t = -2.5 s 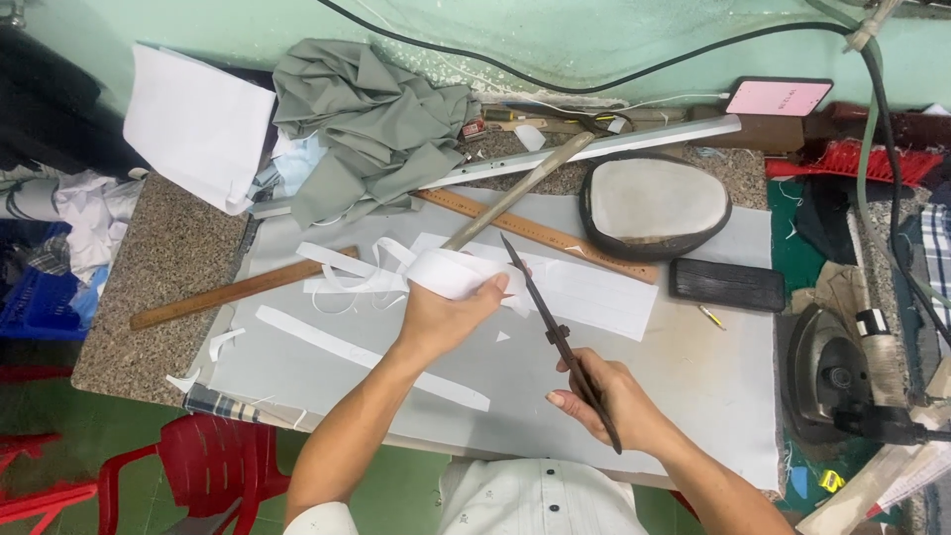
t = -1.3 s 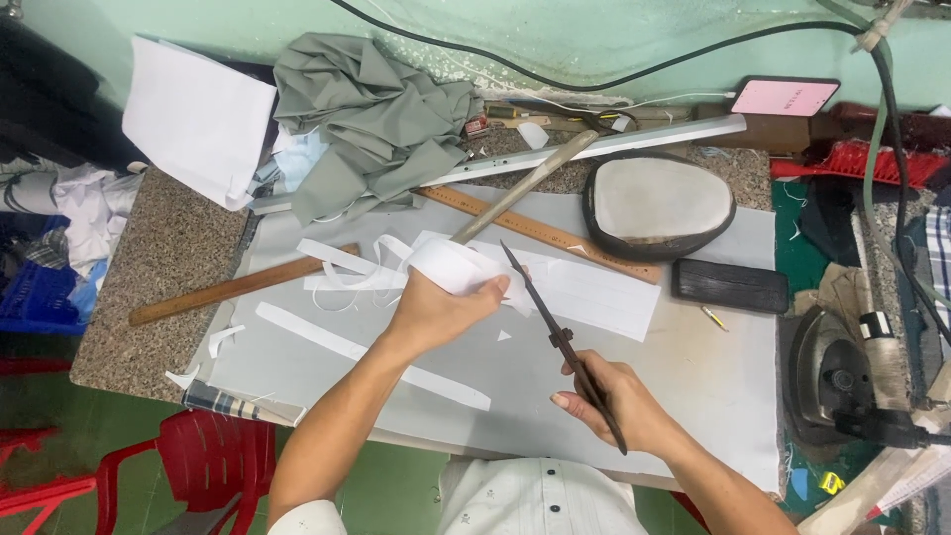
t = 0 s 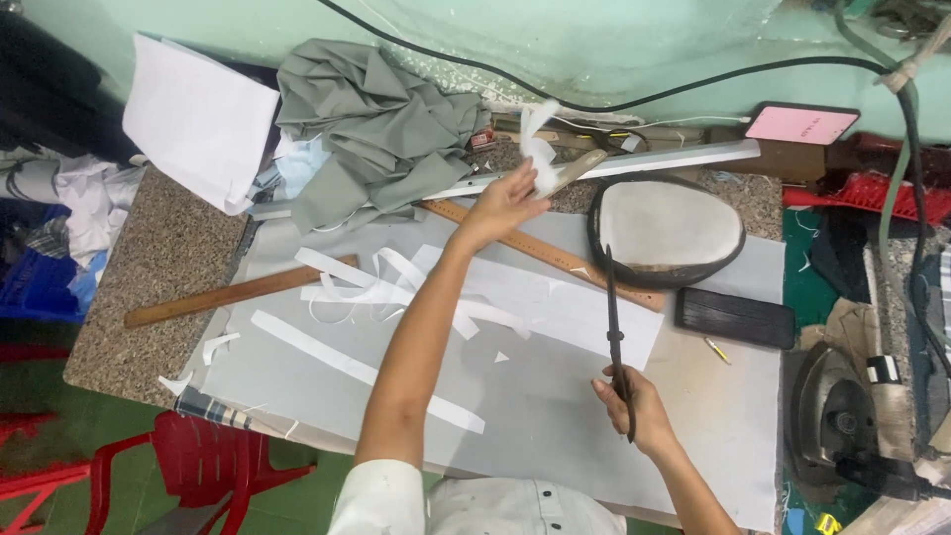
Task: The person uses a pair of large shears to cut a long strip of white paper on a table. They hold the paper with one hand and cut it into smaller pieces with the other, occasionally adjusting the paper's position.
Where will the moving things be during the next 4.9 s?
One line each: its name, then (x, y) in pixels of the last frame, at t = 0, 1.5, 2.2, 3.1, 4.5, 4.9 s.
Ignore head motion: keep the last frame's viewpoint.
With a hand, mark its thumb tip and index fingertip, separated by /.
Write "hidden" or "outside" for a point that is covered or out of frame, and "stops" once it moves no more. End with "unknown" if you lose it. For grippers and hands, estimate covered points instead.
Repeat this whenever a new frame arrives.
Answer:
large black shears: (615, 342) (708, 256) (641, 303) (547, 390) (553, 376) (555, 374)
white paper strip: (366, 373) (506, 361) (513, 390) (466, 341) (480, 356) (485, 354)
left hand: (547, 208)/(528, 157) (498, 326)/(517, 302) (552, 373)/(548, 375) (495, 313)/(492, 310) (511, 322)/(515, 320) (513, 321)/(517, 319)
right hand: (596, 381)/(602, 380) (632, 315)/(657, 299) (579, 390)/(598, 359) (540, 463)/(537, 425) (528, 442)/(539, 408) (529, 441)/(540, 409)

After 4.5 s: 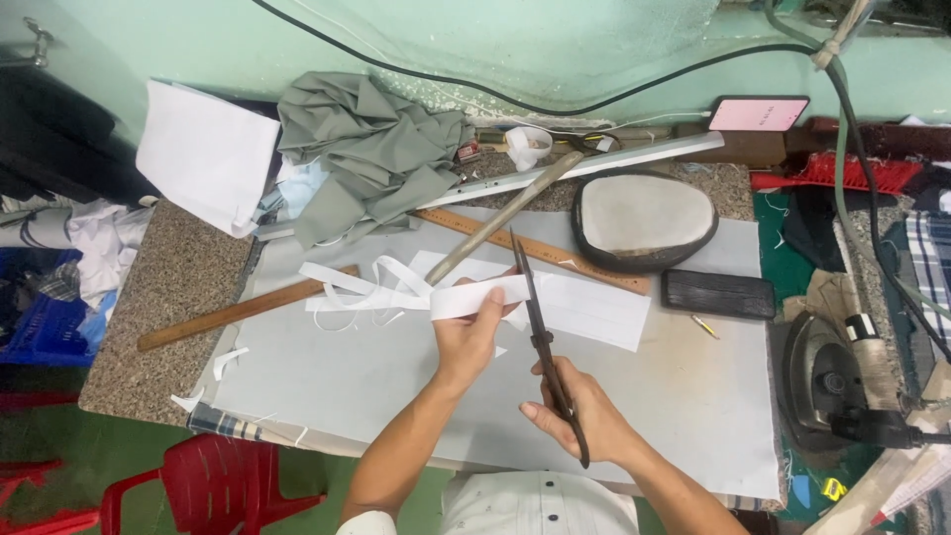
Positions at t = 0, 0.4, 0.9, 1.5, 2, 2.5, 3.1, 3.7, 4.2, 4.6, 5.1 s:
white paper strip: (467, 299) (470, 297) (469, 297) (468, 297) (466, 297) (465, 295) (462, 291) (459, 285) (457, 281) (455, 278) (452, 274)
left hand: (499, 291)/(503, 290) (500, 289)/(504, 289) (500, 290)/(504, 290) (501, 290)/(505, 286) (498, 292)/(499, 295) (500, 292)/(499, 297) (500, 289)/(494, 301) (499, 287)/(483, 308) (498, 286)/(476, 307) (498, 286)/(477, 304) (496, 287)/(488, 303)
right hand: (525, 406)/(533, 378) (526, 404)/(534, 378) (527, 401)/(536, 377) (529, 403)/(538, 378) (531, 403)/(539, 380) (535, 402)/(544, 380) (539, 401)/(547, 382) (543, 400)/(552, 382) stops

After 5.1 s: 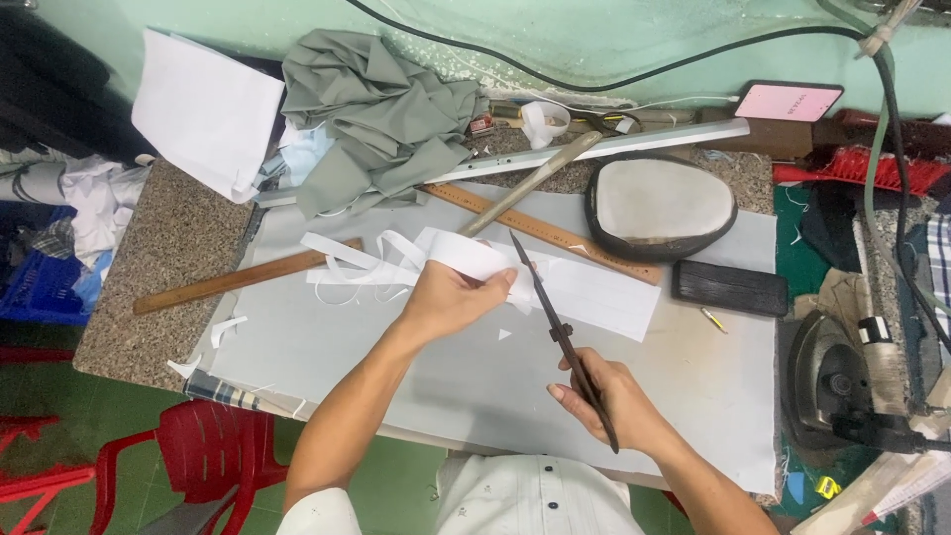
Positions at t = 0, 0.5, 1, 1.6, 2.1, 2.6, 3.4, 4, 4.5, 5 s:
large black shears: (563, 337) (561, 340) (559, 340) (558, 341) (557, 342) (601, 280) (599, 292) (617, 244) (568, 345) (572, 336)
white paper strip: (467, 256) (466, 251) (467, 248) (467, 244) (466, 244) (504, 284) (481, 288) (523, 285) (495, 268) (500, 295)
left hand: (512, 272)/(503, 288) (505, 273)/(496, 292) (503, 275)/(496, 294) (499, 275)/(468, 292) (494, 277)/(461, 291) (527, 317)/(527, 318) (490, 296)/(480, 257) (520, 294)/(526, 293) (490, 262)/(490, 266) (500, 284)/(497, 295)
right hand: (554, 389)/(564, 374) (554, 390)/(562, 376) (554, 390)/(562, 376) (554, 390)/(562, 376) (553, 391)/(563, 377) (554, 357)/(573, 327) (565, 353)/(582, 333) (580, 330)/(589, 290) (586, 406)/(560, 374) (564, 398)/(568, 373)

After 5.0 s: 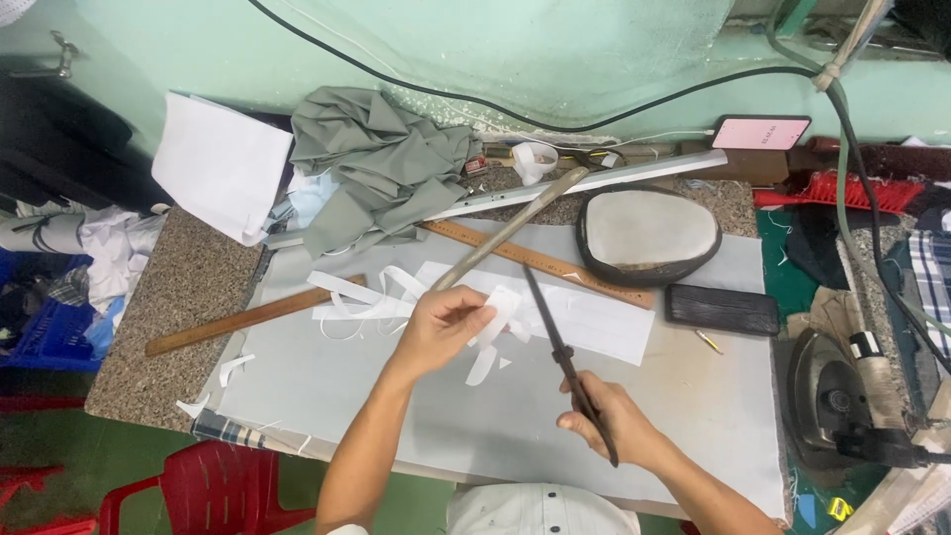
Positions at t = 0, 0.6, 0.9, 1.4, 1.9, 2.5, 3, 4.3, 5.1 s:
large black shears: (566, 360) (553, 338) (542, 360) stops
white paper strip: (493, 321) (525, 340) (509, 319) (506, 316) (504, 320) (504, 313) (502, 309) (513, 323) (514, 322)
left hand: (492, 311)/(491, 321) (515, 321)/(517, 318) (497, 294)/(497, 309) (491, 282)/(494, 297) (491, 286)/(492, 302) (487, 287)/(487, 303) (485, 288)/(490, 298) (501, 303)/(499, 320) (502, 300)/(501, 322)
right hand: (560, 420)/(564, 396) (557, 430)/(531, 356) (537, 439)/(525, 389) (530, 423)/(534, 403) (529, 421)/(533, 396) (532, 419)/(534, 398) (532, 417)/(534, 396) (523, 421)/(529, 391) (525, 426)/(527, 386)

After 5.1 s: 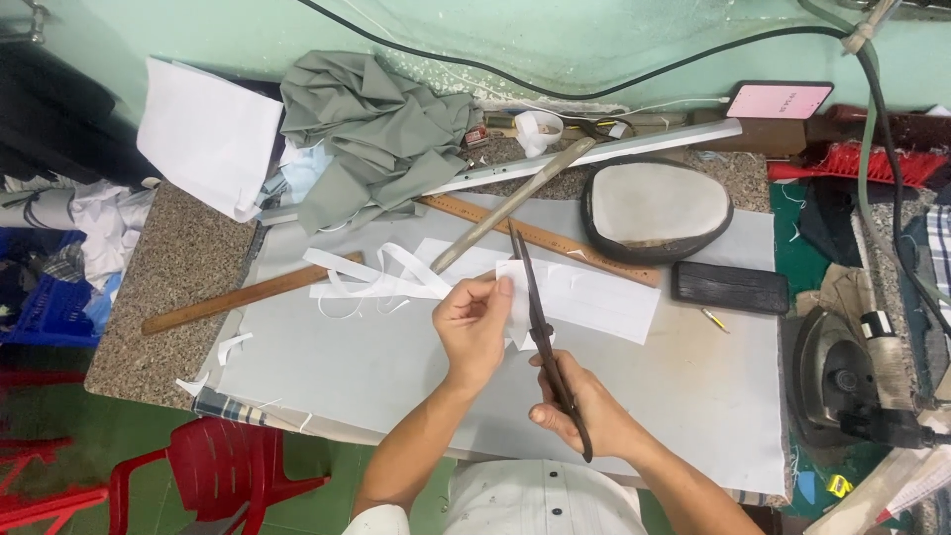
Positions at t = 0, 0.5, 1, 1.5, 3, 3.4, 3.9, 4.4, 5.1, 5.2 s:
white paper strip: (517, 305) (516, 304) (515, 305) (515, 304) (519, 306) (517, 307) (513, 310) (508, 313) (501, 316) (500, 316)

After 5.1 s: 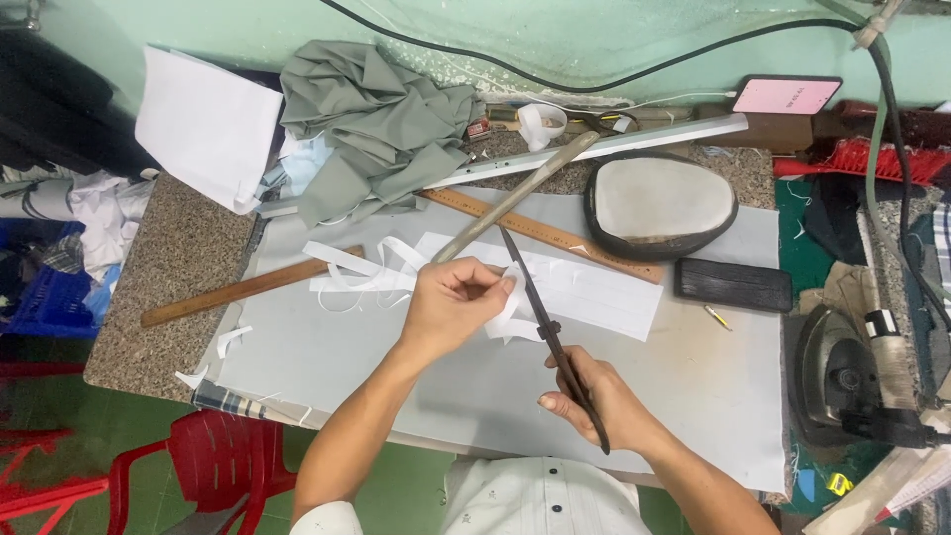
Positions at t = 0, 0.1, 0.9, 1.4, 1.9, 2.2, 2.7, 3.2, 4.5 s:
large black shears: (551, 336) (551, 336) (548, 336) (548, 337) (548, 339) (548, 338) (644, 277) (614, 192) (560, 396)
white paper strip: (504, 312) (503, 312) (492, 311) (488, 311) (484, 313) (484, 313) (525, 320) (539, 326) (453, 348)
left hand: (509, 283)/(502, 297) (509, 283)/(501, 298) (504, 284)/(492, 297) (503, 284)/(490, 299) (501, 284)/(486, 298) (501, 285)/(486, 299) (525, 306)/(533, 297) (559, 386)/(571, 366) (477, 421)/(476, 398)
right hand: (541, 399)/(548, 371) (541, 399)/(548, 373) (541, 398)/(547, 374) (541, 400)/(549, 375) (541, 400)/(548, 376) (542, 401)/(549, 379) (572, 361)/(593, 325) (541, 276)/(581, 241) (536, 438)/(555, 421)

